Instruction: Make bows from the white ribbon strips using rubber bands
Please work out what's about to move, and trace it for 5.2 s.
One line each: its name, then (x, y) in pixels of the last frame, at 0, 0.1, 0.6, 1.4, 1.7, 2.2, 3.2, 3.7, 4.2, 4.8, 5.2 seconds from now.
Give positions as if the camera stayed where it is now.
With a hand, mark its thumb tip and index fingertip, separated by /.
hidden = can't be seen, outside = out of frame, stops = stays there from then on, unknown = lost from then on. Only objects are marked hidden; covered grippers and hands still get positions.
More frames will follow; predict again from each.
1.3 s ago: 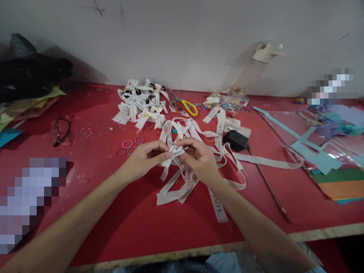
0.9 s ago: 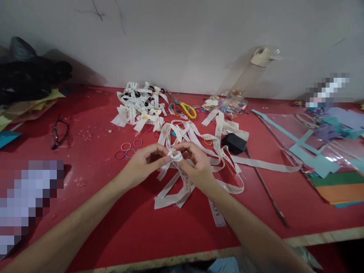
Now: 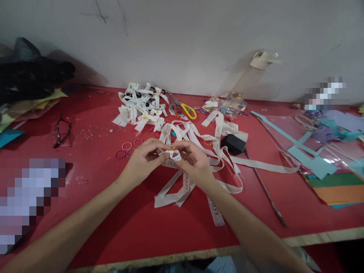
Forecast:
white printed ribbon bow: (173, 155) (173, 155) (177, 154) (178, 164) (177, 165) (177, 167) (178, 172) (177, 171) (176, 170) (175, 159) (175, 156)
left hand: (170, 154)/(171, 151) (171, 155)/(172, 151) (171, 157)/(171, 155) (173, 172)/(173, 172) (171, 173)/(172, 175) (170, 175)/(170, 176) (172, 171)/(176, 171) (170, 167)/(173, 167) (169, 164)/(173, 165) (168, 155)/(170, 154) (171, 157)/(168, 156)
right hand: (174, 157)/(174, 147) (174, 157)/(172, 147) (177, 150)/(177, 150) (171, 165)/(171, 164) (172, 165)/(170, 164) (171, 166)/(170, 163) (170, 178)/(172, 174) (169, 178)/(170, 172) (170, 174)/(171, 170) (171, 161)/(172, 159) (174, 151)/(177, 153)

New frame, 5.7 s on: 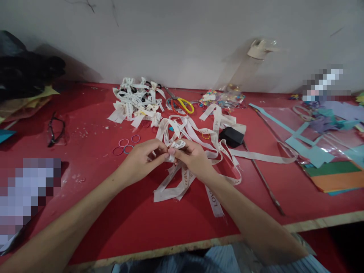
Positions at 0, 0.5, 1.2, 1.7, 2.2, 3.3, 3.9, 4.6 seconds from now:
white printed ribbon bow: (174, 150) (174, 150) (174, 151) (169, 161) (170, 160) (173, 150) (171, 150) (170, 151)
right hand: (168, 150)/(172, 153) (170, 148)/(173, 148) (172, 147)/(173, 149) (163, 161)/(167, 163) (163, 160)/(168, 163) (171, 144)/(174, 154) (176, 140)/(175, 155) (171, 145)/(166, 149)

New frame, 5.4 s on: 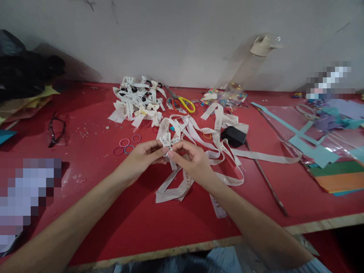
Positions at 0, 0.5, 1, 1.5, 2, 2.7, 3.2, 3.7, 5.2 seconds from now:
left hand: (171, 149)/(167, 153) (171, 152)/(167, 153) (169, 151)/(169, 151) (171, 151)/(170, 150) (172, 151)/(170, 151) (168, 146)/(160, 153) (164, 145)/(160, 149) (172, 151)/(169, 151) (167, 135)/(169, 142)
right hand: (169, 152)/(171, 155) (169, 152)/(174, 157) (170, 152)/(174, 157) (180, 142)/(182, 140) (171, 151)/(169, 150) (173, 151)/(176, 150) (168, 157)/(163, 154) (173, 147)/(172, 143) (174, 135)/(170, 141)

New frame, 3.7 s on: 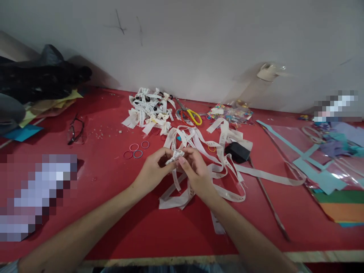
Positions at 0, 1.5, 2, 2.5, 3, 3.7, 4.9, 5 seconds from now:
left hand: (178, 161)/(175, 160) (175, 145)/(177, 152) (178, 146)/(176, 154) (180, 143)/(176, 150) (178, 141)/(173, 148) (176, 142)/(173, 149) (173, 143)/(170, 148) (173, 143)/(170, 148)
right hand: (180, 158)/(179, 153) (182, 146)/(177, 151) (182, 146)/(177, 149) (182, 149)/(180, 148) (174, 150)/(176, 154) (174, 150)/(174, 151) (177, 151)/(177, 155) (177, 150)/(177, 155)

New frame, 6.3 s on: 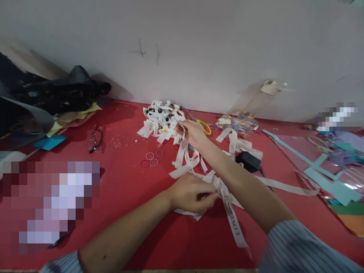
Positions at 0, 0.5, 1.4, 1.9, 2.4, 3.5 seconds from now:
white printed ribbon strip: (227, 203) (226, 202) (193, 172) (198, 192) (207, 177) (212, 159)
left hand: (215, 197)/(204, 203) (216, 205)/(205, 206) (197, 165)/(197, 166) (199, 178)/(203, 177) (191, 178)/(194, 175) (196, 169)/(205, 204)
right hand: (176, 119)/(180, 123) (186, 136)/(183, 136) (198, 174)/(193, 176) (203, 183)/(200, 182) (210, 174)/(210, 174) (224, 157)/(223, 160)

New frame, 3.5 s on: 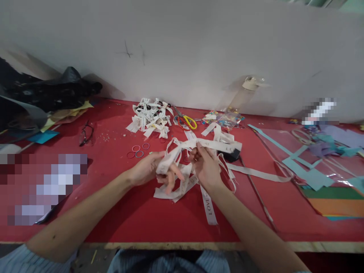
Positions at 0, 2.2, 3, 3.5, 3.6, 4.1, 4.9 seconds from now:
white printed ribbon strip: (185, 146) (162, 171) (154, 162) (155, 157) (160, 158) (166, 172) (162, 162)
left hand: (169, 154)/(174, 183) (175, 170)/(176, 182) (165, 151)/(178, 165) (162, 142)/(178, 157) (170, 149)/(178, 155) (174, 171)/(175, 174) (173, 158)/(178, 170)
right hand: (197, 145)/(198, 148) (174, 170)/(162, 165) (173, 164)/(170, 166) (169, 166)/(172, 172) (169, 167)/(173, 176) (174, 170)/(163, 170) (175, 161)/(170, 162)

